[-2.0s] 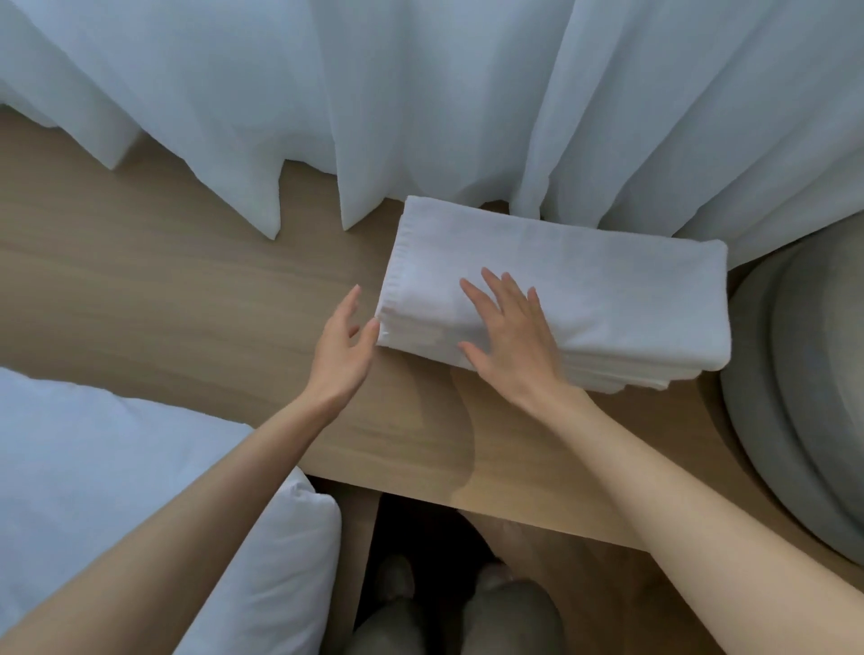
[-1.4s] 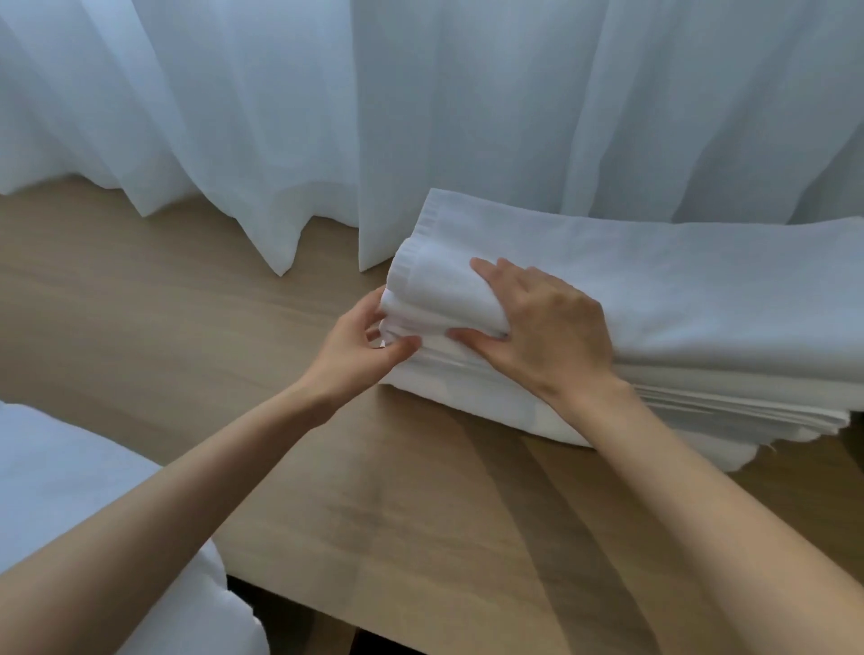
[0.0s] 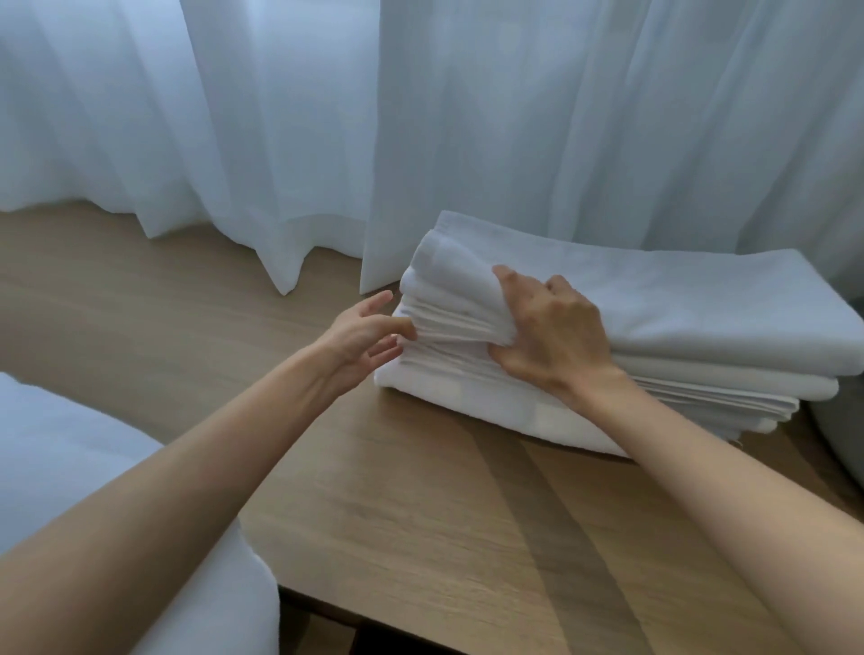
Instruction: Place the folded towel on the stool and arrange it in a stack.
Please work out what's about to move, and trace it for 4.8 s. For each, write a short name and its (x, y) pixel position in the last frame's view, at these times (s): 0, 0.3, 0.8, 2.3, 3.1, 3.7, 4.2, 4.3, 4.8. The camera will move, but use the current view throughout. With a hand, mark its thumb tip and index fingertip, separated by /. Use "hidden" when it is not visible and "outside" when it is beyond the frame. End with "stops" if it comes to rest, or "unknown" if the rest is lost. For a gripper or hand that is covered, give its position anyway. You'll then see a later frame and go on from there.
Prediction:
stack of folded white towels: (614, 331) (614, 334) (608, 335) (608, 337) (609, 335) (611, 332) (602, 332) (606, 330) (581, 331)
left hand: (416, 340)/(405, 297) (427, 371)/(412, 326) (407, 383)/(397, 345) (432, 338)/(402, 263) (488, 350)/(379, 296) (468, 343)/(405, 315) (454, 353)/(410, 331) (448, 354)/(383, 320) (565, 279)/(541, 257)
right hand: (493, 341)/(500, 271) (489, 318)/(506, 251) (484, 354)/(449, 301) (565, 371)/(567, 293) (513, 370)/(527, 287) (515, 312)/(539, 248) (498, 342)/(513, 267) (515, 340)/(521, 270) (667, 311)/(647, 288)

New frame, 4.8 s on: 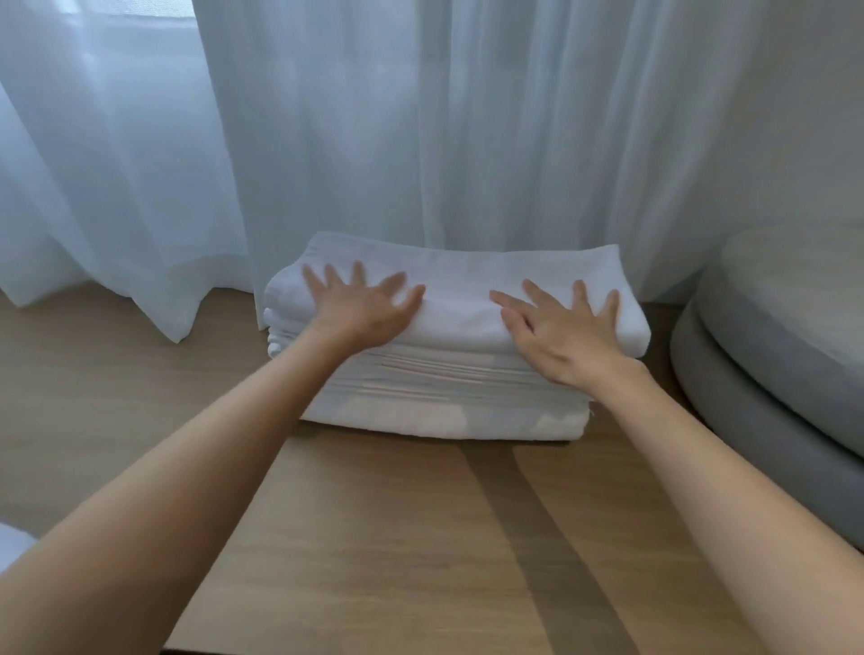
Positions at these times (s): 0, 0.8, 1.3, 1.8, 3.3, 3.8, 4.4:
stack of folded white towels: (452, 335) (441, 334) (430, 331) (428, 334) (442, 337) stops
left hand: (420, 291)/(405, 273) (493, 315)/(477, 284) (566, 377)/(579, 288) (549, 389)/(551, 286) (308, 276)/(275, 282) (302, 279)/(297, 285) (292, 268)/(288, 279)
right hand: (506, 307)/(495, 288) (558, 370)/(639, 291) (543, 413)/(567, 399) (631, 354)/(622, 338) (535, 367)/(619, 328) (582, 366)/(594, 377) (606, 364)/(600, 370)

